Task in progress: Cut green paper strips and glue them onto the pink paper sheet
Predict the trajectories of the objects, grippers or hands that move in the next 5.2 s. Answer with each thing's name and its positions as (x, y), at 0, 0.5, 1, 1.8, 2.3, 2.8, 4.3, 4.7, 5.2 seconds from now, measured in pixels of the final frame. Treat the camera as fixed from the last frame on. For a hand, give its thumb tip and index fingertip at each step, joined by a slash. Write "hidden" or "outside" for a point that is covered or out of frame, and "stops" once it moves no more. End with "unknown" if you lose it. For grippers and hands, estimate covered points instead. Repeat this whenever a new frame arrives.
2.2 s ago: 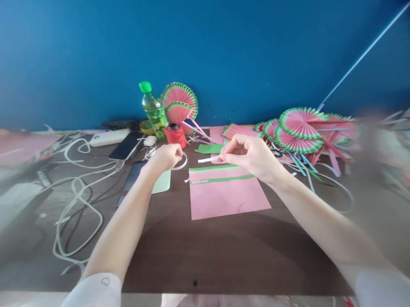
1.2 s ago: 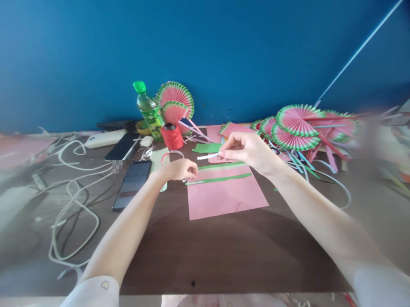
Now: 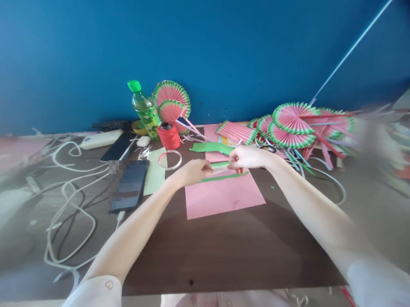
white tape roll: (170, 159) (170, 159) (170, 159) (170, 159) (170, 159) (174, 159) (213, 153) stops
pink paper sheet: (222, 189) (222, 189) (222, 189) (222, 189) (222, 189) (220, 192) (213, 184) stops
white double-sided tape piece: (220, 170) (222, 176) (222, 177) (221, 177) (221, 178) (220, 177) (217, 173) stops
left hand: (211, 172)/(209, 175) (213, 176)/(211, 180) (214, 177)/(212, 181) (214, 177)/(207, 178) (209, 179)/(203, 179) (177, 168)/(172, 166) (218, 158)/(217, 155) (219, 156)/(218, 151) (217, 152)/(215, 152)
right hand: (229, 170)/(236, 170) (233, 175)/(237, 177) (233, 177)/(235, 178) (234, 177)/(242, 171) (233, 178)/(243, 172) (237, 176)/(241, 175) (219, 155)/(213, 153) (219, 152)/(216, 148) (218, 151)/(219, 152)

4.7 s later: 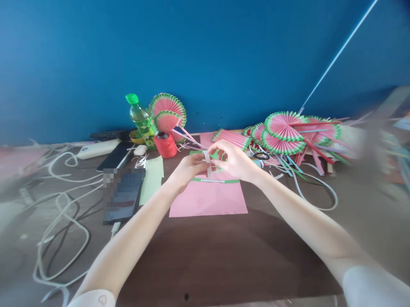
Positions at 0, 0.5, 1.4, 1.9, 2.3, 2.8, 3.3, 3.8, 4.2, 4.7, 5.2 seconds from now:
left hand: (214, 165)/(213, 160) (212, 161)/(210, 161) (213, 164)/(211, 159) (207, 157)/(206, 158) (207, 163)/(213, 160) (211, 164)/(215, 154) (212, 169)/(217, 156) (211, 169)/(216, 157) (213, 170)/(216, 158) (207, 174)/(217, 179) (210, 170)/(218, 168)
right hand: (213, 161)/(210, 158) (213, 160)/(214, 161) (212, 161)/(215, 161) (211, 161)/(218, 156) (211, 156)/(218, 151) (213, 155)/(215, 153) (216, 154)/(211, 154) (217, 154)/(213, 155) (214, 159)/(215, 160) (217, 163)/(217, 165) (215, 161)/(218, 163)

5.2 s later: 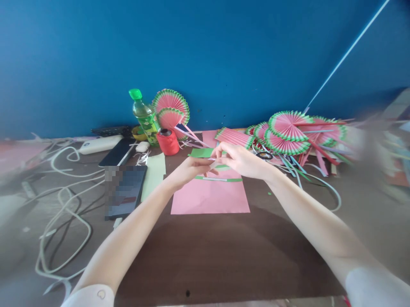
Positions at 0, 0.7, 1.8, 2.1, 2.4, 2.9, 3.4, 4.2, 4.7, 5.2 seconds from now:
white tape roll: (213, 163) (210, 161) (208, 160) (211, 161) (214, 166) (218, 170) (182, 161) (176, 163) stops
short white double-sided tape piece: hidden hidden hidden hidden hidden (217, 165) (217, 149) (224, 164) (234, 169) (233, 170)
left hand: (213, 168)/(221, 166) (210, 163)/(216, 167) (207, 162)/(212, 162) (211, 164)/(217, 167) (210, 170)/(217, 175) (219, 174)/(223, 182) (184, 167)/(190, 167) (221, 168)/(218, 170) (230, 175)/(229, 179) (234, 176)/(232, 179)
right hand: (218, 159)/(221, 161) (215, 158)/(220, 160) (213, 160)/(216, 162) (215, 157)/(218, 158) (216, 160)/(218, 162) (214, 161)/(220, 152) (224, 142)/(226, 141) (229, 160)/(230, 162) (236, 160)/(237, 166) (236, 161)/(237, 167)

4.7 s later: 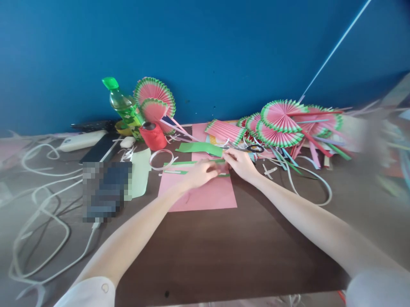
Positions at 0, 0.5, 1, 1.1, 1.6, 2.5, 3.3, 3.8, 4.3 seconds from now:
left hand: (217, 171)/(217, 175) (222, 172)/(220, 175) (222, 172)/(221, 175) (223, 172)/(221, 175) (217, 173)/(217, 177) (214, 167)/(214, 172) (217, 168)/(219, 159) (217, 168)/(218, 170) (212, 169)/(215, 171)
right hand: (224, 155)/(225, 162) (224, 156)/(225, 163) (223, 162)/(222, 163) (223, 169)/(223, 166) (223, 176)/(224, 170) (220, 163)/(227, 170) (220, 165)/(225, 168) (220, 164)/(225, 168) (225, 160)/(225, 164)

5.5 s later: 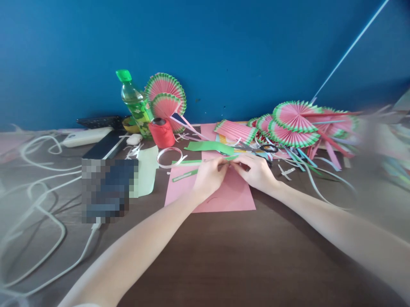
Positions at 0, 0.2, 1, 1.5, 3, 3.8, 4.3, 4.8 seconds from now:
narrow green paper strip: (196, 171) (196, 171) (194, 174) (198, 170) (218, 163) (222, 165) (222, 166) (213, 160)
left hand: (225, 166)/(230, 167) (225, 166)/(229, 167) (219, 160)/(225, 160) (223, 165)/(229, 155) (229, 166)/(236, 166) (226, 167)/(231, 175) (226, 168)/(230, 177) (216, 154)/(222, 158)
right hand: (234, 164)/(231, 168) (234, 164)/(231, 169) (266, 136)/(264, 143) (239, 156)/(233, 155) (233, 159)/(230, 162) (231, 164)/(228, 168) (232, 164)/(229, 168) (256, 143)/(253, 145)

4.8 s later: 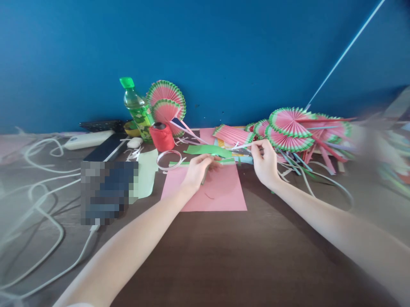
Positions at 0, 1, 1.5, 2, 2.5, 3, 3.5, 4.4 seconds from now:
narrow green paper strip: (211, 164) (214, 163) (222, 166) (200, 190) (217, 179) (220, 164) (223, 165) (224, 164)
left hand: (214, 158)/(220, 162) (216, 155)/(222, 154) (223, 159)/(226, 163) (212, 144)/(217, 150) (217, 180)/(218, 183) (215, 168)/(218, 172) (218, 172)/(224, 177) (221, 171)/(223, 179)
right hand: (253, 147)/(250, 149) (230, 163)/(228, 167) (224, 175)/(228, 180) (223, 186)/(217, 188) (224, 179)/(223, 181) (227, 168)/(224, 170) (224, 170)/(225, 173) (227, 169)/(228, 174)

